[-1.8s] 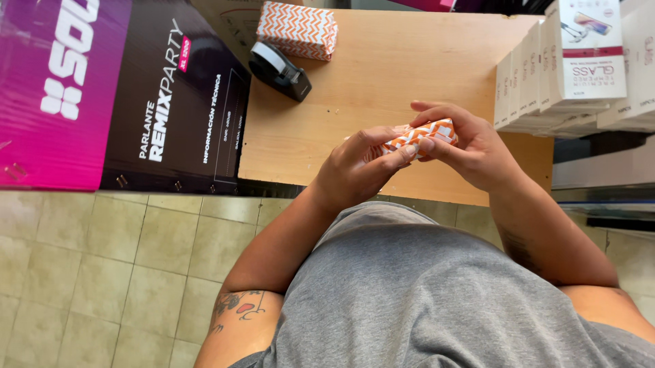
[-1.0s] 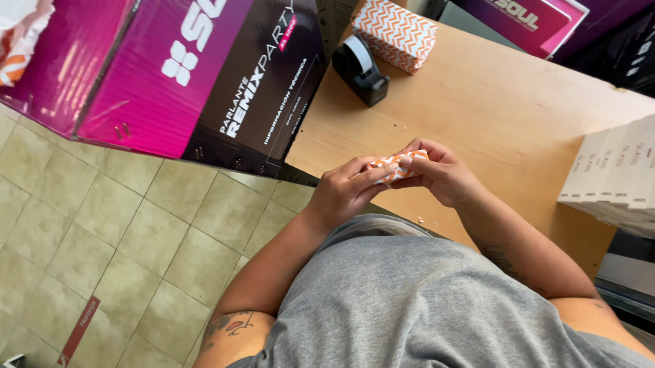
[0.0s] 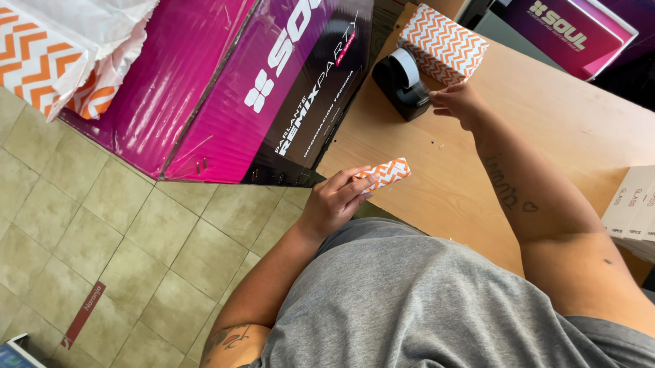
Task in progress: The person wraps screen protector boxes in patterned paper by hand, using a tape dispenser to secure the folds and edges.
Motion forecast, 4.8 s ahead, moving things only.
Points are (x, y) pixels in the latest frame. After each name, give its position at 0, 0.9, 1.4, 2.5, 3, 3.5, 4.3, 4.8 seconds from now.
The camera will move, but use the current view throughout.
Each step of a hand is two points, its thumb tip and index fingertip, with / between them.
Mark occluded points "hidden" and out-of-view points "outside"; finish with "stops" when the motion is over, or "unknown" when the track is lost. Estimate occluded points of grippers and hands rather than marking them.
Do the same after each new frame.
box wrapped in orange chevron paper: (383, 175) (390, 175) (412, 184) (490, 205) (519, 200) (581, 194) (562, 234) (529, 281)
left hand: (371, 193)/(378, 179) (379, 192)/(387, 180) (403, 197)/(416, 185) (474, 219)/(490, 205) (471, 174)/(451, 139) (488, 197)/(485, 176) (531, 268)/(544, 192) (510, 302)/(543, 246)
right hand: (428, 94)/(433, 98) (429, 139)/(423, 141) (428, 184)/(428, 175) (495, 229)/(518, 181) (585, 257)/(589, 208) (647, 267)/outside (569, 272)/(614, 237) (571, 324)/(579, 314)

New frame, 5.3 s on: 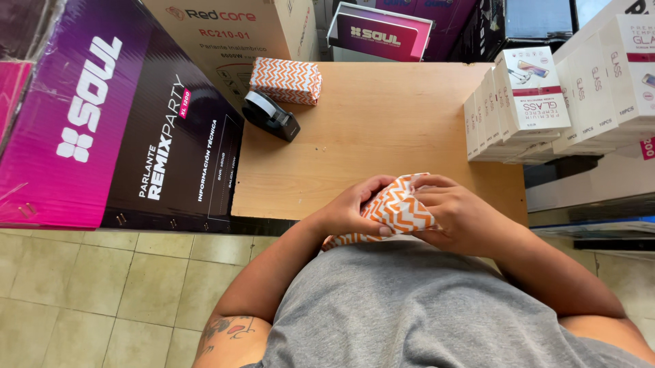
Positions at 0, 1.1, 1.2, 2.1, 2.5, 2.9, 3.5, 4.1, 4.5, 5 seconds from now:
box wrapped in orange chevron paper: (387, 213) (344, 157) (349, 160) (372, 181) (378, 189) (381, 188) (382, 185) (375, 182) (372, 178) (372, 176)
left hand: (388, 236)/(400, 182) (379, 181)/(353, 157) (383, 175)/(364, 153) (391, 192)/(398, 170) (391, 197)/(404, 179) (394, 200)/(406, 178) (395, 196)/(404, 172) (387, 191)/(393, 166) (388, 188)/(392, 164) (391, 186)/(392, 162)
right hand: (405, 231)/(406, 223) (398, 199)/(392, 181) (393, 195)/(407, 161) (415, 203)/(412, 212) (413, 213)/(414, 225) (410, 209)/(411, 216) (420, 215)/(424, 218) (422, 203)/(420, 209) (417, 198)/(423, 194) (429, 195)/(428, 194)

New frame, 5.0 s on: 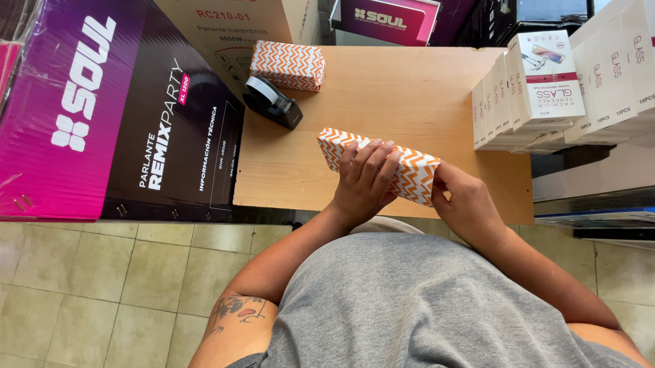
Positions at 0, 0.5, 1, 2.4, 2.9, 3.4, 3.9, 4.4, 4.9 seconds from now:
box wrapped in orange chevron paper: (379, 166) (376, 164) (377, 165) (374, 173) (385, 151) (402, 166) (406, 180) (401, 191) (392, 190)
left hand: (398, 177)/(400, 152) (397, 174)/(398, 147) (405, 177)/(397, 148) (398, 184)/(394, 151) (395, 179)/(359, 136) (389, 173)/(373, 138) (385, 177)/(386, 157) (382, 171)/(386, 155) (373, 167)/(383, 156)
right hand: (436, 185)/(436, 185) (431, 187)/(430, 165) (430, 181)/(435, 190) (400, 200)/(428, 187) (409, 184)/(427, 150) (423, 173)/(440, 148) (435, 183)/(446, 163) (432, 171)/(428, 155) (422, 171)/(415, 157)

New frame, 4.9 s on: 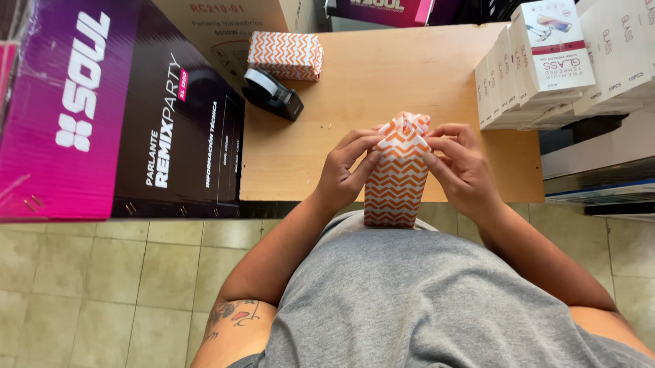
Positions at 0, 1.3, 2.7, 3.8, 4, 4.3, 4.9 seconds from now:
box wrapped in orange chevron paper: (398, 174) (357, 179) (456, 162) (441, 175) (441, 177) (444, 175) (438, 174)
left hand: (378, 151)/(388, 140) (353, 141)/(359, 136) (461, 111)/(462, 106) (453, 129)/(451, 118) (454, 130)/(450, 119) (458, 130)/(454, 110) (440, 125)/(437, 122)
right hand: (428, 152)/(420, 139) (383, 147)/(380, 135) (471, 118)/(485, 111) (477, 133)/(470, 129) (478, 125)/(477, 130) (457, 136)/(459, 126) (454, 129)/(461, 125)

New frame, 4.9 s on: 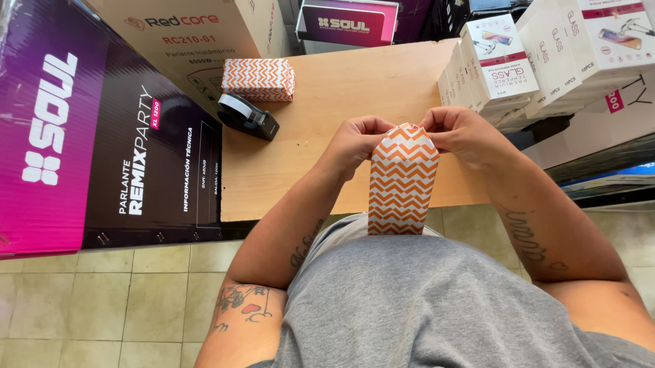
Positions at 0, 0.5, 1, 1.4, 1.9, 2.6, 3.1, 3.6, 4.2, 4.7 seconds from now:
box wrapped in orange chevron paper: (402, 181) (401, 175) (402, 175) (404, 174) (404, 170) stops
left hand: (399, 134)/(397, 132) (399, 130)/(396, 127) (400, 128)/(398, 125) (402, 127)/(401, 124) (402, 124)/(400, 122) (402, 124)/(401, 117) (404, 120)/(403, 115) (400, 120)/(399, 116) (395, 117)/(384, 113) (399, 131)/(389, 120)
right hand: (412, 137)/(418, 133) (421, 118)/(417, 127) (421, 120)/(413, 124) (425, 127)/(415, 125) (427, 120)/(414, 125) (412, 127)/(414, 127) (411, 128)/(415, 129) (411, 130)/(419, 136) (416, 125)/(425, 135) (425, 113)/(424, 127)

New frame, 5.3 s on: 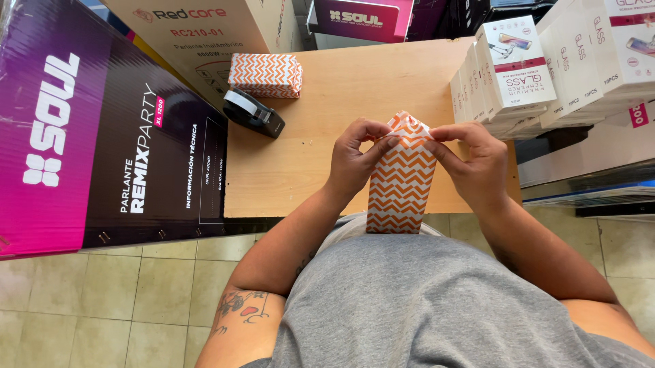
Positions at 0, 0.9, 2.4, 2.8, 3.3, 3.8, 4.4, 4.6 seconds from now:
box wrapped in orange chevron paper: (401, 176) (398, 174) (396, 171) (396, 175) (397, 175) (398, 173) (428, 172) (440, 168)
left hand: (397, 137)/(392, 130) (394, 139)/(395, 133) (392, 136)/(394, 130) (392, 139)/(393, 133) (393, 141)/(393, 134) (391, 134)/(390, 130) (426, 134)/(424, 129) (435, 122)/(434, 114)
right hand: (425, 141)/(437, 131) (416, 137)/(415, 139) (407, 131)/(411, 137) (407, 133)/(412, 141) (404, 133)/(408, 129) (421, 126)/(428, 120) (436, 127)/(436, 127) (445, 126)/(448, 124)

